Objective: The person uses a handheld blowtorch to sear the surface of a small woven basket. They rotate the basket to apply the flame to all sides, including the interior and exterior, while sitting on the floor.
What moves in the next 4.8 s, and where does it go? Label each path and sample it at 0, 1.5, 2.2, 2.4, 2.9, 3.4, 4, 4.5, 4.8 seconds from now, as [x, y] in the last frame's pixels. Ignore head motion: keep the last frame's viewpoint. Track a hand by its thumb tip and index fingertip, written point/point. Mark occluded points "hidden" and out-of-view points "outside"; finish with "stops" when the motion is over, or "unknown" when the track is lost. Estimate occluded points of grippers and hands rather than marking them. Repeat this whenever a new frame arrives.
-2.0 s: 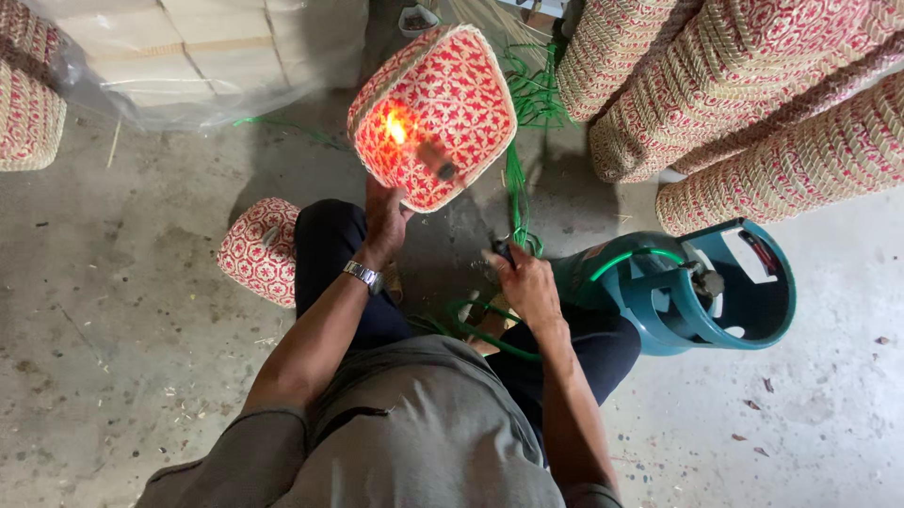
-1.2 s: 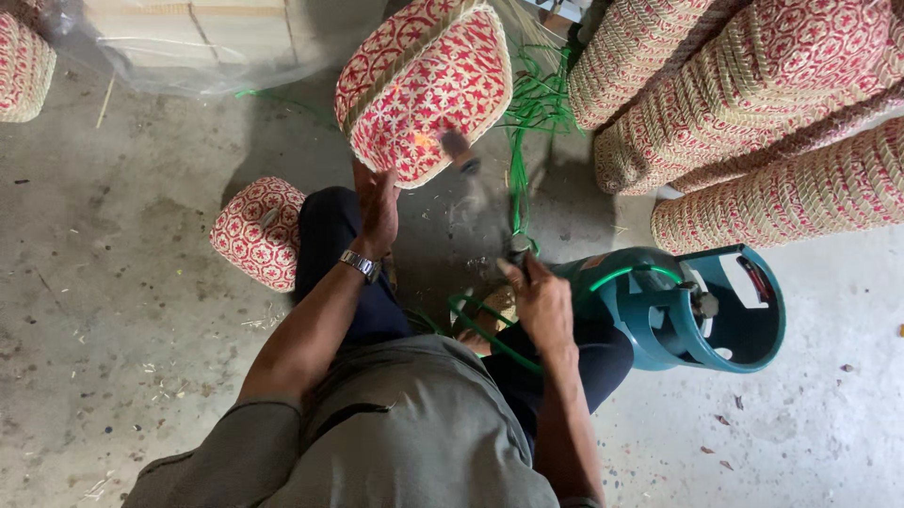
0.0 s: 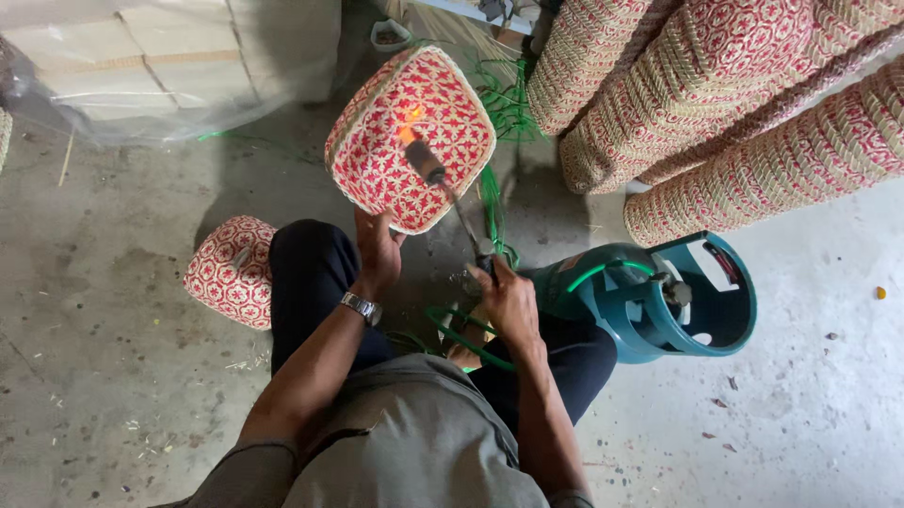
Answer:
red and cream woven basket: [410, 138] [423, 153] [427, 163] [439, 173] [431, 165] [420, 151] [441, 163] [448, 162] [437, 142]
handheld gas blowtorch: [459, 216] [491, 215] [515, 212] [501, 213] [529, 213] [526, 254] [467, 194] [492, 186] [476, 204]
left hand: [387, 209]/[373, 187] [396, 214]/[388, 197] [382, 186]/[376, 178] [392, 193]/[391, 186] [383, 181]/[383, 171] [366, 171]/[370, 167] [380, 175]/[384, 174] [390, 176]/[394, 177] [384, 172]/[384, 162]
right hand: [477, 267]/[493, 252] [501, 262]/[512, 252] [520, 266]/[523, 259] [506, 257]/[514, 247] [529, 265]/[530, 260] [531, 303]/[529, 322] [486, 250]/[483, 255] [490, 246]/[489, 243] [483, 253]/[489, 262]

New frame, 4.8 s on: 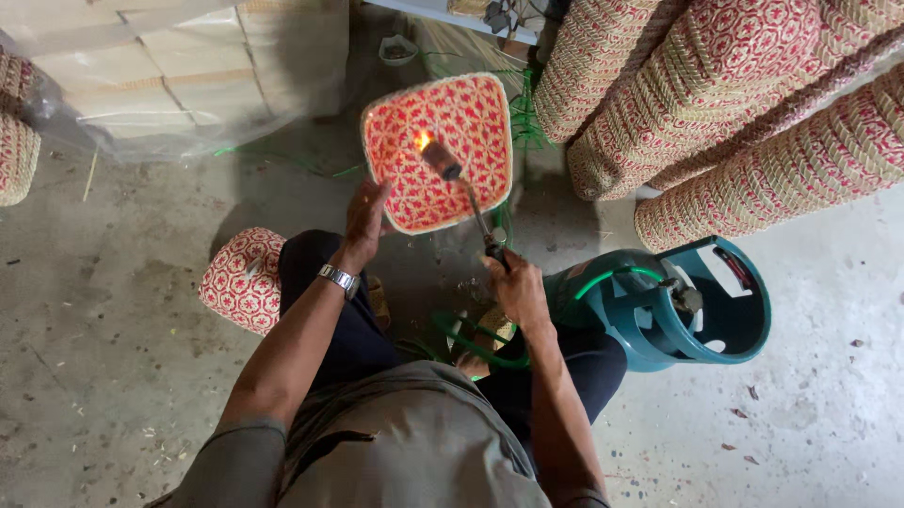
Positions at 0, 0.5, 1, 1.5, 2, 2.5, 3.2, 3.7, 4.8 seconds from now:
red and cream woven basket: [438, 152] [422, 143] [398, 133] [405, 156] [389, 150] [389, 136] [415, 145] [417, 163] [383, 170]
handheld gas blowtorch: [476, 212] [468, 218] [521, 210] [536, 218] [537, 232] [538, 240] [532, 246] [533, 217] [559, 208]
left hand: [386, 182]/[387, 173] [375, 182]/[366, 164] [356, 175]/[347, 159] [340, 146]/[331, 155] [367, 89]/[382, 65] [377, 95]/[398, 70] [414, 131]/[394, 91] [389, 155]/[401, 145] [317, 127]/[322, 128]
right hand: [484, 259]/[490, 268] [484, 258]/[493, 252] [525, 257]/[536, 260] [550, 275]/[547, 284] [560, 291]/[560, 313] [566, 296]/[563, 315] [554, 298]/[550, 308] [556, 275]/[550, 274] [586, 260]/[584, 277]

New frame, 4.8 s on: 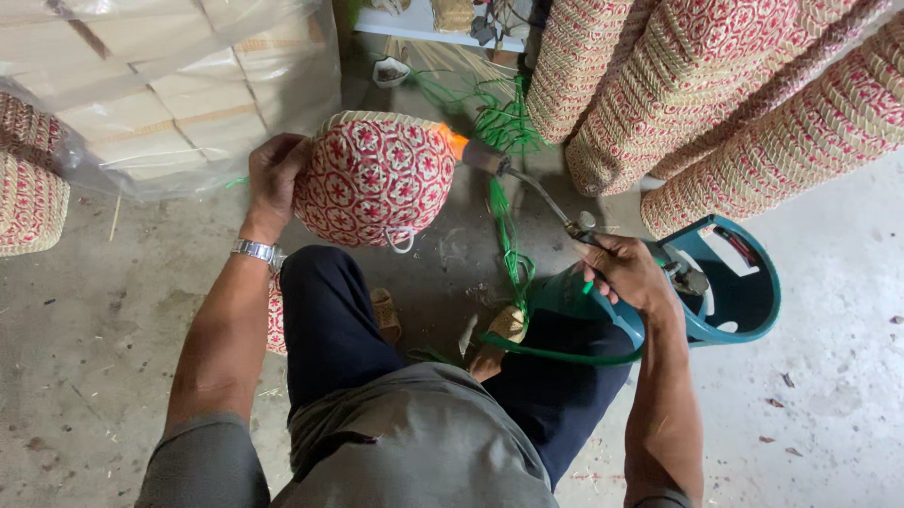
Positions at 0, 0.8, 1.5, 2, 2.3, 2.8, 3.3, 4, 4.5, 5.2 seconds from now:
red and cream woven basket: [374, 179] [354, 154] [343, 133] [453, 204] [476, 206] [477, 213] [470, 223] [485, 196] [429, 152] [369, 117]
handheld gas blowtorch: [547, 200] [530, 214] [571, 194] [574, 175] [597, 181] [598, 186] [600, 199] [564, 204] [509, 224] [496, 247]
left hand: [308, 144]/[313, 145] [264, 151]/[277, 144] [247, 145]/[275, 125] [472, 270]/[481, 254] [517, 291]/[515, 243] [533, 417]/[559, 414] [513, 339]/[533, 304] [461, 179]/[463, 175] [396, 152]/[402, 141] [318, 137]/[320, 120]
right hand: [578, 249]/[578, 266] [569, 266]/[572, 289] [581, 252]/[576, 270] [520, 236]/[548, 245] [544, 243]/[565, 249] [553, 247]/[569, 254] [545, 251]/[568, 258] [551, 261]/[549, 272] [525, 281]/[532, 294] [515, 294]/[517, 290]

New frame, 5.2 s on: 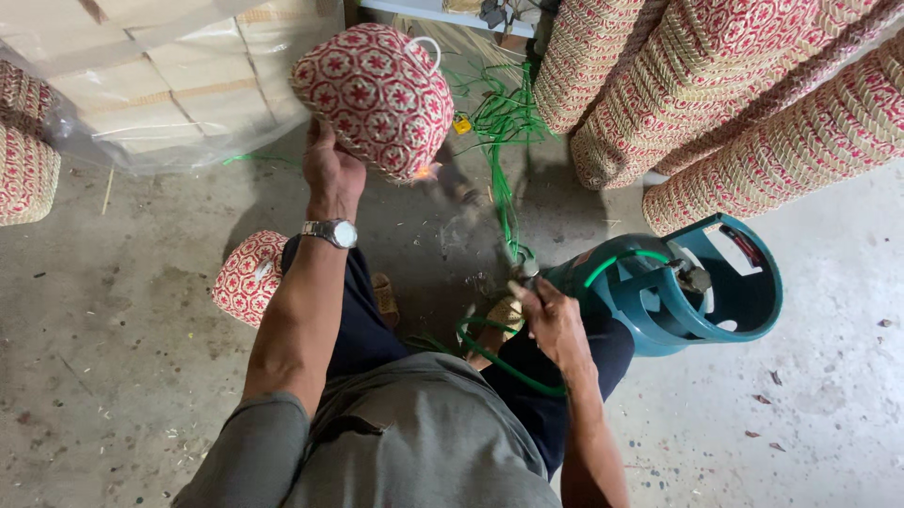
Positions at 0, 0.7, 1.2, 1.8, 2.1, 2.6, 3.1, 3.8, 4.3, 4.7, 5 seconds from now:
red and cream woven basket: [374, 102] [358, 84] [359, 78] [337, 75] [337, 97] [355, 123] [356, 131] [369, 144] stops
handheld gas blowtorch: [500, 240] [573, 211] [528, 216] [529, 210] [530, 207] [540, 194] [526, 200] [516, 198] [505, 200] [528, 201] [525, 213]
left hand: [322, 120]/[323, 103] [289, 106]/[299, 89] [274, 100]/[295, 75] [242, 82]/[262, 57] [236, 70]/[257, 54] [276, 67]/[294, 71] [296, 78]/[311, 80] [334, 108]/[342, 106] [337, 117]/[347, 124] [307, 121]/[319, 117] [293, 128]/[304, 119]
right hand: [518, 288]/[520, 285] [573, 271]/[565, 293] [542, 277]/[541, 300] [555, 274]/[549, 293] [562, 270]/[555, 289] [571, 252]/[566, 271] [560, 256]/[556, 273] [552, 247]/[555, 271] [548, 252]/[542, 256] [560, 256]/[560, 276] [557, 265]/[554, 281]

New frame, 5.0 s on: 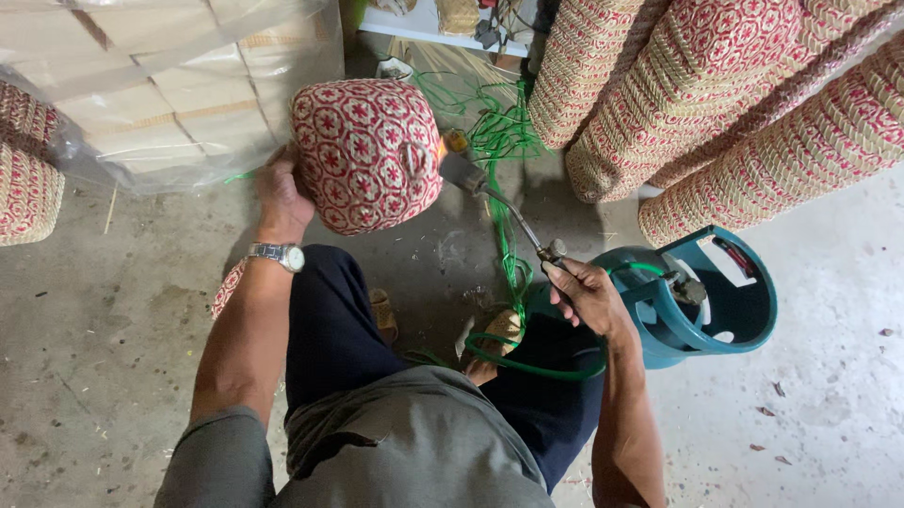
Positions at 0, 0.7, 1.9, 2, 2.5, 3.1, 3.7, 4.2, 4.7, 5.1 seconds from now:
red and cream woven basket: [367, 154] [356, 131] [369, 138] [374, 136] [384, 143] [360, 130] [399, 159] [381, 140] [366, 130] [400, 124]
handheld gas blowtorch: [520, 222] [502, 231] [533, 221] [543, 223] [508, 225] [506, 239] [509, 185] [537, 214] [538, 180] [529, 156]
left hand: [292, 140]/[303, 131] [304, 150]/[313, 135] [325, 98]/[337, 102] [318, 95]/[332, 100] [334, 117]/[341, 118] [293, 115]/[306, 105] [363, 136]/[374, 139] [308, 136]/[322, 124] [377, 173]/[393, 172] [409, 217]/[406, 208]
right hand: [552, 272]/[549, 288] [532, 283]/[532, 300] [576, 262]/[570, 276] [578, 260]/[572, 275] [555, 265]/[563, 284] [553, 284]/[547, 292] [548, 229]/[544, 239] [573, 251]/[565, 262] [572, 232]/[574, 253] [540, 203]/[543, 218]

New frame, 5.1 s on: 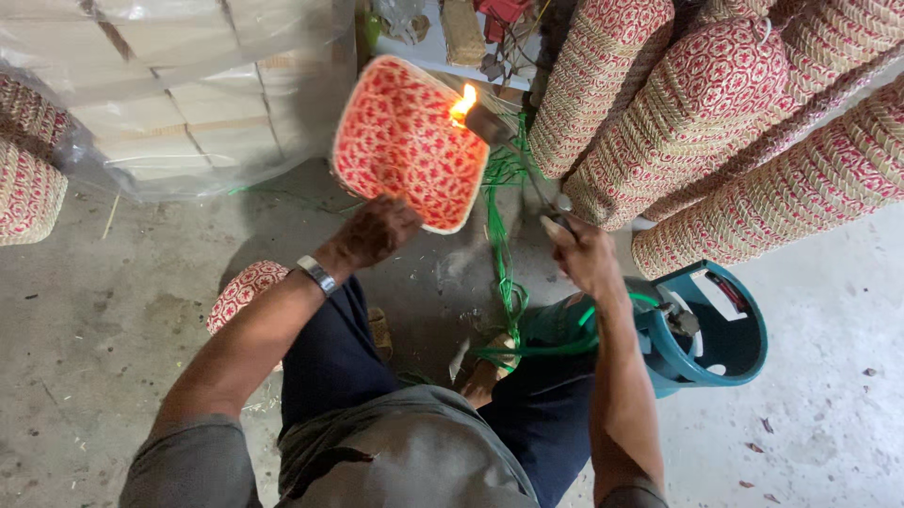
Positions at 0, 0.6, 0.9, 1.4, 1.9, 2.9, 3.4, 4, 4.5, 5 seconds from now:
red and cream woven basket: [411, 144] [458, 203] [471, 257] [450, 238] [409, 183] [407, 186] [438, 210] [473, 233] [476, 222] [288, 200]
handheld gas blowtorch: [534, 181] [570, 185] [575, 191] [490, 236] [472, 248] [479, 231] [476, 214] [577, 218] [561, 228] [564, 233]
left hand: [414, 233]/[412, 224] [491, 281]/[491, 260] [422, 216]/[398, 206] [398, 253]/[408, 244] [389, 235]/[377, 211] [394, 243]/[368, 224] [409, 247]/[402, 232] [416, 266]/[411, 231] [423, 245]/[433, 224] [261, 169]/[259, 175]
right hand: [543, 225]/[546, 240] [527, 234]/[533, 248] [546, 249]/[559, 263] [519, 290]/[518, 289] [485, 289]/[494, 289] [489, 284]/[499, 277] [492, 273]/[500, 266] [536, 265]/[543, 279] [529, 285]/[527, 285] [536, 280]/[533, 292]

